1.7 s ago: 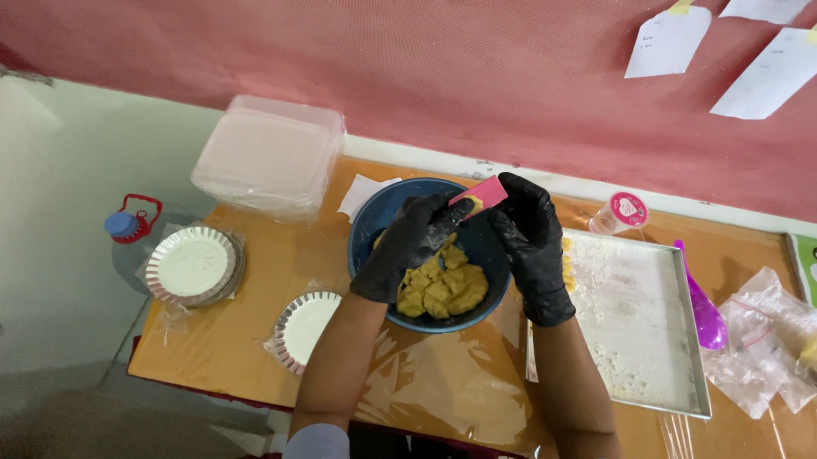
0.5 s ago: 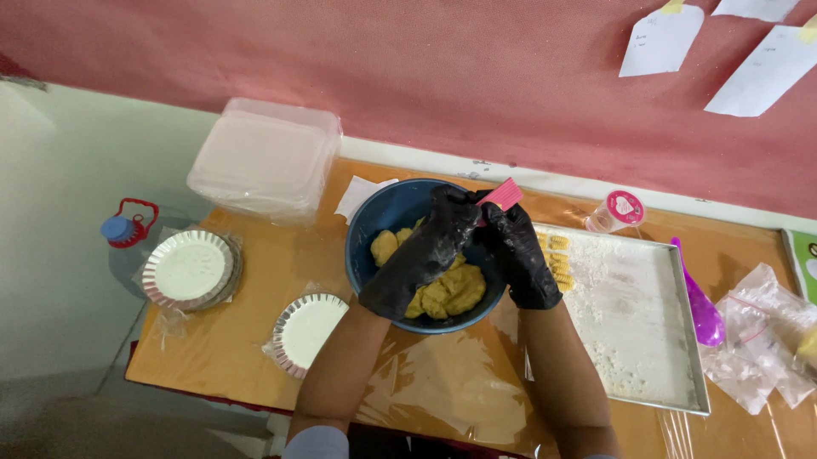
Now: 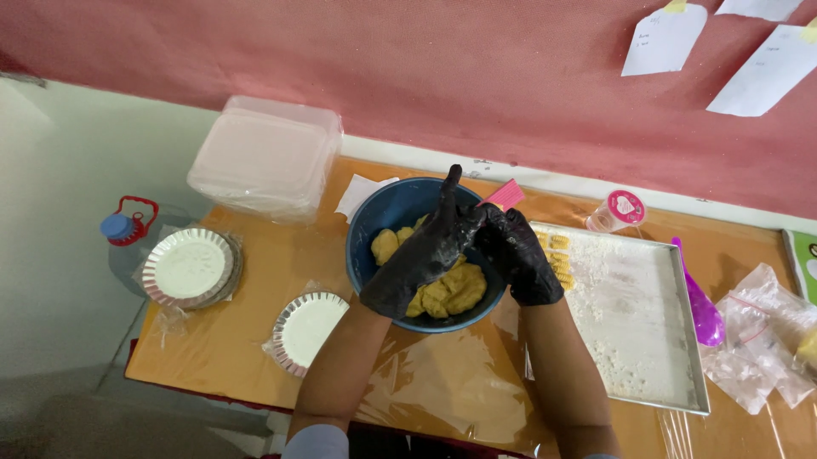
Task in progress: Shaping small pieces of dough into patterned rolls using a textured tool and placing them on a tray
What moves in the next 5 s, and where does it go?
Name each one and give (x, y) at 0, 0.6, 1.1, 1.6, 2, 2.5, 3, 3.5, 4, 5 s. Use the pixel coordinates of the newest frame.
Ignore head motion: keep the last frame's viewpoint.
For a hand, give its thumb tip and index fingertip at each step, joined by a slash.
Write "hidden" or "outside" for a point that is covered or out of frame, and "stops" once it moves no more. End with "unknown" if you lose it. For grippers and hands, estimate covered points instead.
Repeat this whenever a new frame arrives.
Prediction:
left hand: (472, 225)/(466, 179) (473, 227)/(463, 174) (476, 223)/(464, 173) (457, 220)/(478, 201) (468, 223)/(479, 188) (480, 219)/(460, 175) (469, 231)/(493, 209) (469, 234)/(497, 212) (461, 247)/(472, 184) (486, 236)/(491, 187)
right hand: (478, 201)/(479, 217) (466, 202)/(469, 220) (465, 215)/(470, 223) (471, 214)/(480, 187) (501, 207)/(514, 155) (475, 213)/(516, 154) (474, 211)/(501, 168) (473, 208)/(489, 180) (479, 214)/(492, 179) (484, 205)/(491, 196)

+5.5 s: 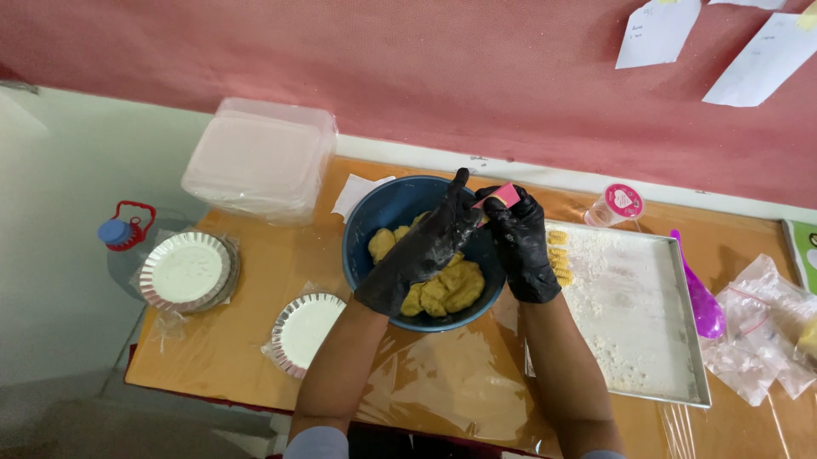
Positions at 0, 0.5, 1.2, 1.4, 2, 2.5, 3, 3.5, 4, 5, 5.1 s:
small piece of yellow dough: (495, 201) (487, 206) (485, 207) (487, 208) (488, 203) (489, 204) (485, 195) (492, 190) (503, 184) stops
left hand: (475, 224)/(464, 173) (460, 215)/(474, 188) (483, 221)/(466, 174) (478, 217)/(465, 170) (475, 234)/(484, 190) (466, 226)/(466, 179) (469, 226)/(472, 184) (469, 213)/(467, 171) (468, 210)/(469, 192) (470, 217)/(466, 195) (471, 217)/(465, 195)
right hand: (484, 200)/(488, 195) (493, 191)/(499, 167) (487, 191)/(490, 182) (489, 188)/(490, 183) (490, 187)/(494, 176) (493, 182)/(491, 185) (490, 195)/(490, 211) (493, 182)/(499, 212) (493, 172)/(498, 206) (497, 178)/(495, 197) (503, 177)/(495, 188)

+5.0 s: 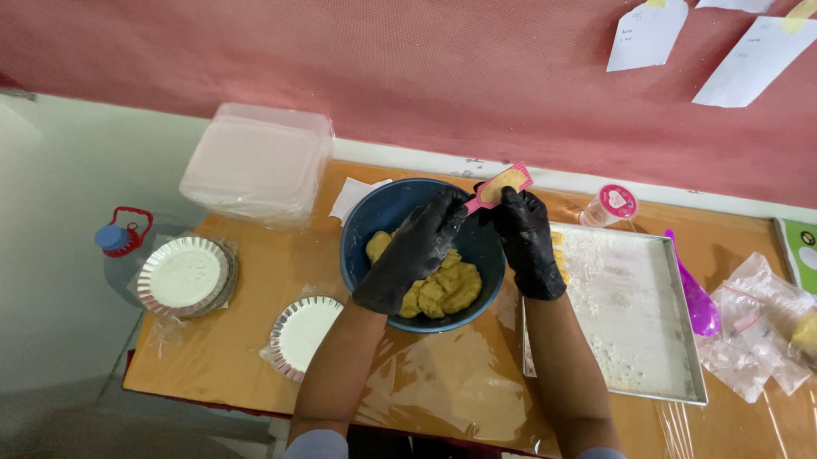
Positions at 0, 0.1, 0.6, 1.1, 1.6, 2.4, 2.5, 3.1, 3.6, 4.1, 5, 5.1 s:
small piece of yellow dough: (502, 185) (501, 185) (508, 184) (503, 189) (502, 193) (498, 197) (497, 199) (499, 199) (499, 202) (497, 186) (504, 190) (503, 189)
left hand: (467, 219)/(462, 197) (467, 219)/(461, 197) (466, 218)/(462, 200) (463, 216)/(462, 197) (461, 217)/(465, 202) (453, 215)/(460, 200) (456, 215)/(464, 198) (460, 218)/(461, 201) (462, 223)/(460, 201) (449, 205)/(460, 195) (457, 210)/(467, 201) (459, 214)/(466, 202)
right hand: (493, 180)/(490, 199) (499, 179)/(491, 190) (489, 187)/(492, 188) (497, 177)/(489, 203) (501, 176)/(502, 199) (510, 187)/(507, 173) (514, 189)/(506, 175) (515, 183)/(499, 174) (513, 180)/(503, 182) (523, 192)/(529, 156) stops

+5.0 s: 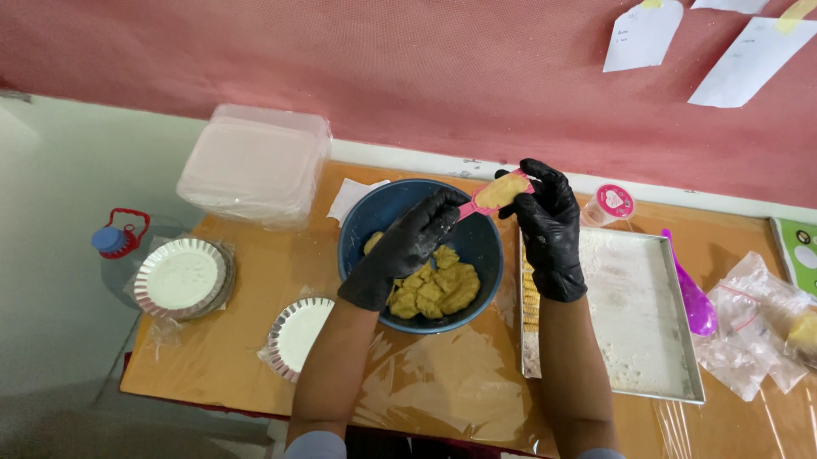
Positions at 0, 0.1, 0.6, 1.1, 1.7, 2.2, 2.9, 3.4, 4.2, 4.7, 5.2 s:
left hand: (454, 211)/(464, 202) (456, 214)/(463, 202) (453, 213)/(460, 200) (456, 218)/(459, 201) (464, 224)/(464, 204) (464, 225)/(463, 199) (464, 218)/(465, 197) (464, 219)/(461, 197) (460, 216)/(452, 193) (466, 217)/(467, 203) (480, 215)/(476, 194)
right hand: (517, 196)/(529, 164) (517, 194)/(527, 161) (528, 192)/(524, 164) (530, 180)/(512, 172) (516, 183)/(510, 180) (506, 184)/(504, 173) (495, 183)/(492, 186) (487, 184)/(488, 191) (475, 203)/(539, 151) (485, 181)/(484, 193) (482, 183)/(481, 202)

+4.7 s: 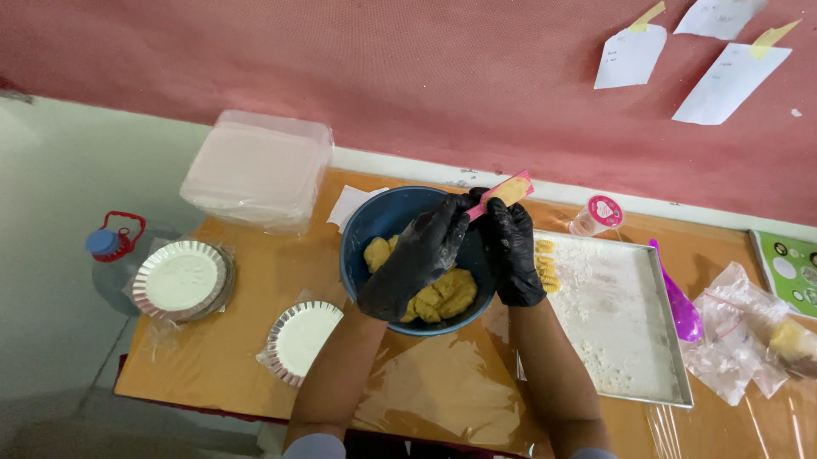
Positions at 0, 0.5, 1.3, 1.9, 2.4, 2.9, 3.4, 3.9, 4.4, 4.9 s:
right hand: (485, 188)/(484, 200) (482, 190)/(482, 208) (480, 205)/(539, 159) (482, 201)/(537, 158) (489, 199)/(531, 159) (483, 202)/(530, 162) (481, 202)/(527, 162) (484, 200)/(526, 162) (498, 194)/(526, 162) (494, 195)/(522, 161)

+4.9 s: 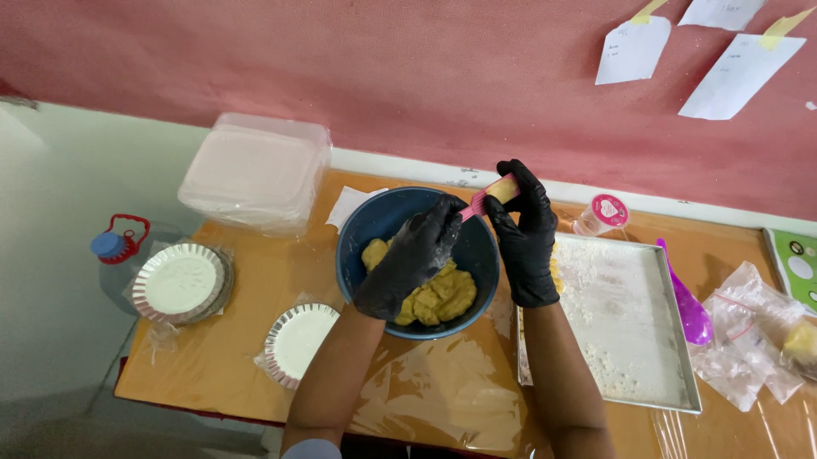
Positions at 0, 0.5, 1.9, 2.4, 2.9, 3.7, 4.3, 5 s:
pink ridged shaping paddle: (488, 198) (488, 196) (450, 217) (443, 214) (444, 216) (435, 205) (432, 201) (427, 198)
small piece of yellow dough: (502, 190) (503, 190) (476, 218) (468, 218) (472, 217) (469, 210) (473, 206) (563, 222)
left hand: (463, 225)/(458, 204) (456, 225)/(460, 211) (416, 211)/(423, 204) (411, 206)/(417, 203) (413, 210)/(419, 204) (400, 200)/(404, 200) (398, 197)/(400, 198) (389, 196)/(396, 198)
right hand: (489, 194)/(518, 160) (516, 193)/(540, 157) (452, 226)/(459, 201) (456, 230)/(463, 195) (453, 224)/(466, 187) (474, 216)/(471, 202) (474, 204)/(470, 201) (561, 227)/(563, 210)

